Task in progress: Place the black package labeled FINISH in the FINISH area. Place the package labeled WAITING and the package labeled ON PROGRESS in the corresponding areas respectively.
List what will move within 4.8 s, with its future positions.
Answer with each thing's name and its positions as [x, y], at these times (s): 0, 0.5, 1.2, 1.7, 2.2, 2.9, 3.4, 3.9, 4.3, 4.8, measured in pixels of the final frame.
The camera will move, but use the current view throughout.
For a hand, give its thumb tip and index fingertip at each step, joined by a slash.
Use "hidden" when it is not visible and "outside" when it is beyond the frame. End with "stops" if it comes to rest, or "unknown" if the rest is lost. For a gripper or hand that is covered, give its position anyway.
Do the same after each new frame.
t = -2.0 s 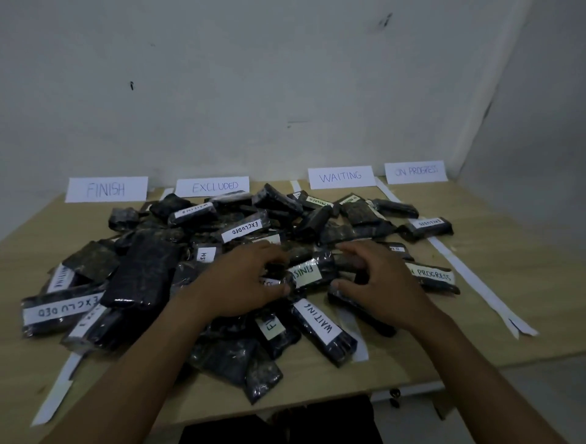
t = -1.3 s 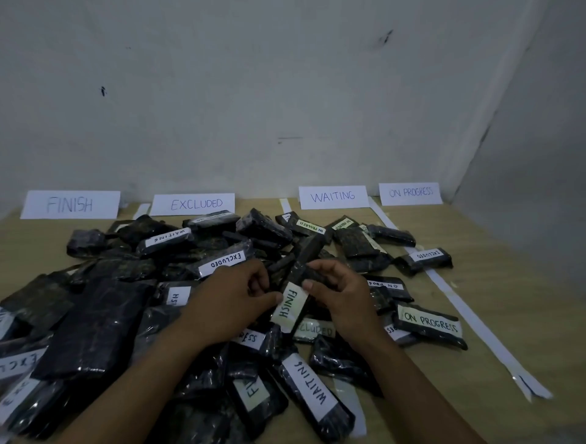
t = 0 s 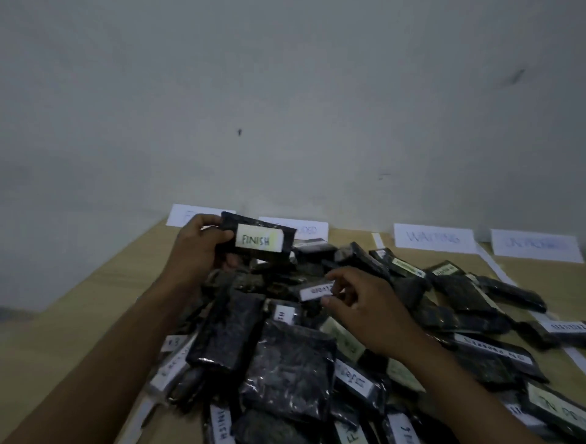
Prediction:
black package with yellow FINISH label: [259, 238] [168, 237] [186, 236] [180, 230] [174, 229] [174, 229] hidden hidden hidden hidden
short black package with white WAITING label: [273, 262] [273, 262] [273, 262] [274, 262] [279, 264] [334, 231] [444, 244] [421, 252] stops
left hand: [227, 235]/[227, 227] [148, 232]/[142, 233] [186, 236]/[180, 233] [181, 228]/[178, 224] [256, 253]/[260, 232] [328, 235]/[319, 220] [416, 270]/[409, 266] [409, 277]/[402, 281] [405, 276]/[401, 280] [402, 274]/[401, 278]
right hand: [322, 294]/[322, 274] [243, 255]/[246, 241] [245, 256]/[248, 244] [254, 258]/[250, 236] [283, 271]/[279, 242] [339, 247]/[345, 227] [457, 240]/[462, 236] [431, 247]/[441, 252] [429, 245]/[440, 241] [413, 269]/[407, 252]

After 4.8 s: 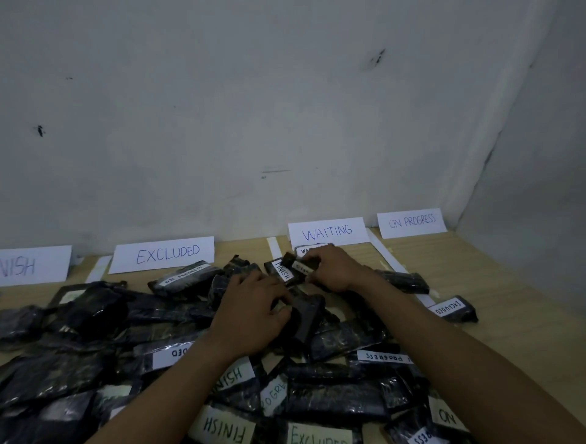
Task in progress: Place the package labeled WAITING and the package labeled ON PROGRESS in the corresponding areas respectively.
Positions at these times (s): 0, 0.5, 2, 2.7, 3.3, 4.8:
slim black package with yellow ON PROGRESS label: [300, 266] [420, 237] [426, 236] [442, 237] stops
slim black package with yellow ON PROGRESS label: [342, 270] [342, 270] [342, 270] [359, 246] [408, 252] [403, 240]
slim black package with white WAITING label: [403, 281] [403, 281] [403, 281] [403, 281] [403, 281] [420, 264]
left hand: [291, 301]/[292, 301] [346, 272]/[348, 267] [342, 274]/[343, 276] [326, 270]/[329, 279] [334, 277]/[338, 284] [338, 283]/[342, 287]
right hand: [307, 279]/[299, 260] [419, 241]/[420, 229] [411, 241]/[414, 228] [360, 254]/[361, 243] [421, 246]/[410, 243] [428, 259]/[417, 243]

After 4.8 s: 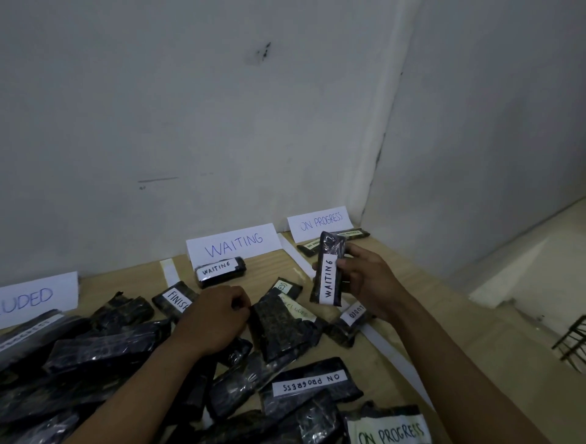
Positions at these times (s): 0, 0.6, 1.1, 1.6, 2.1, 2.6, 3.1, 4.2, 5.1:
slim black package with white WAITING label: [329, 268] [326, 272] [282, 245] [264, 253] stops
small flat black package with green-lettered ON PROGRESS label: [284, 289] [284, 289] [284, 289] [284, 289] [278, 291] [323, 257] [340, 260] stops
black package with white ON PROGRESS label: [309, 385] [309, 385] [309, 385] [309, 385] [309, 385] [309, 385] [309, 385] [301, 387] [375, 237]
left hand: [246, 305]/[251, 309] [243, 306]/[249, 309] [240, 302]/[246, 309] [241, 302]/[247, 308] [243, 300]/[249, 307] [244, 303]/[249, 311] [246, 304]/[249, 310] [281, 319]/[283, 314] [270, 314]/[270, 313]
right hand: [335, 262]/[324, 247] [328, 266]/[323, 240] [288, 243]/[299, 240] [275, 243]/[289, 246] [303, 292]/[300, 275] [341, 244]/[341, 235] [343, 246]/[348, 243] [316, 377]/[312, 357] [374, 249]/[374, 238]

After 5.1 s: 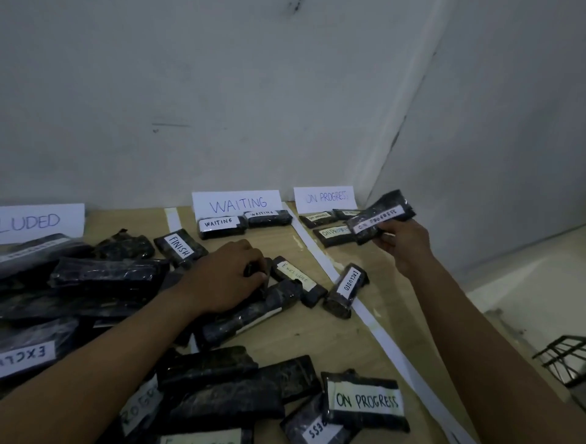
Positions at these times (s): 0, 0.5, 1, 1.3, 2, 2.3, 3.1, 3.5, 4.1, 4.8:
black package with white ON PROGRESS label: [380, 217] [379, 232] [354, 254] stops
wide black package with pale green ON PROGRESS label: [365, 400] [365, 400] [365, 400] [365, 400] [373, 405] [392, 282] [377, 234] [373, 229] stops
left hand: [267, 270]/[267, 270] [270, 267]/[270, 266] [269, 269]/[268, 265] [269, 269]/[269, 268] [302, 297]/[301, 292] [300, 290]/[301, 287] [297, 287]/[300, 282] [296, 288]/[299, 283] [295, 288]/[299, 283] [299, 296]/[301, 287]
right hand: [377, 228]/[378, 217] [386, 229]/[403, 224] [362, 250]/[379, 250] [366, 253]/[386, 246] [375, 443]/[356, 374] [382, 303]/[382, 258] [385, 233]/[374, 231] [376, 239]/[370, 235] [375, 238]/[365, 234] [348, 340]/[355, 334]

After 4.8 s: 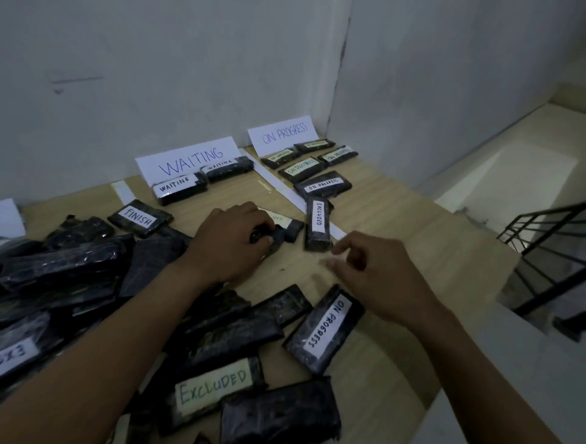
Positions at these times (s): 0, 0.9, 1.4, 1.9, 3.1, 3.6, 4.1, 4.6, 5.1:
black package with white ON PROGRESS label: [325, 328] [333, 270] [371, 203] [340, 204] [338, 191] [340, 193] stops
black package with white EXCLUDED label: [318, 222] [318, 222] [318, 222] [318, 222] [318, 222] [293, 182] [265, 173] [196, 184] outside
left hand: [273, 233]/[274, 226] [266, 231]/[270, 225] [266, 232]/[269, 225] [265, 231]/[270, 224] [261, 232]/[265, 227] [245, 228]/[247, 220] [233, 221]/[238, 220] [167, 159]/[176, 156] outside
right hand: [325, 259]/[331, 253] [327, 296]/[342, 223] [382, 215]/[369, 199] [345, 185]/[338, 172] [325, 191]/[327, 181] [310, 193]/[299, 165] [283, 176]/[264, 155] [200, 188]/[190, 168] [27, 269]/[43, 243]

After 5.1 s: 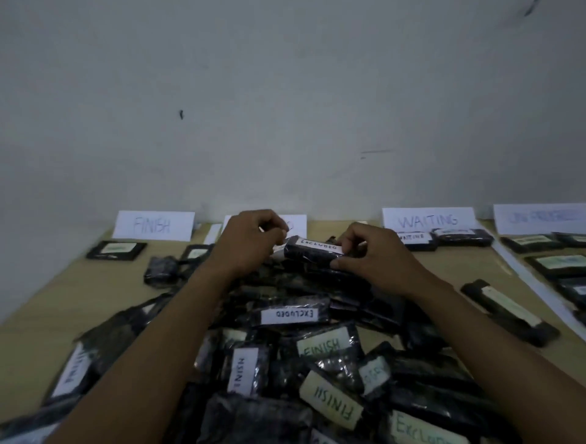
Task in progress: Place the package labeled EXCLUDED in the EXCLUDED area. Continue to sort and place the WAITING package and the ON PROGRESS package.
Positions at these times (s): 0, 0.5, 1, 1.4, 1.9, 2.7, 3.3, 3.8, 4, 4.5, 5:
black package with white EXCLUDED label: [316, 251] [296, 270] stops
large black package with white ON PROGRESS label: hidden hidden hidden [142, 364] [197, 328] [341, 304] outside outside outside stops
left hand: [281, 232]/[288, 235] [268, 226]/[275, 227] [218, 182]/[229, 183] [182, 216]/[192, 219] [195, 296]/[205, 274] [289, 243]/[294, 252] [533, 393]/[522, 347] [528, 383]/[513, 359] [520, 347]/[518, 341] [450, 398]/[448, 382] [439, 389]/[442, 376]
right hand: [331, 264]/[347, 253] [290, 316]/[291, 305] [142, 407]/[169, 351] [171, 340]/[187, 311] [243, 336]/[233, 309] [340, 312]/[337, 266] outside outside outside outside outside

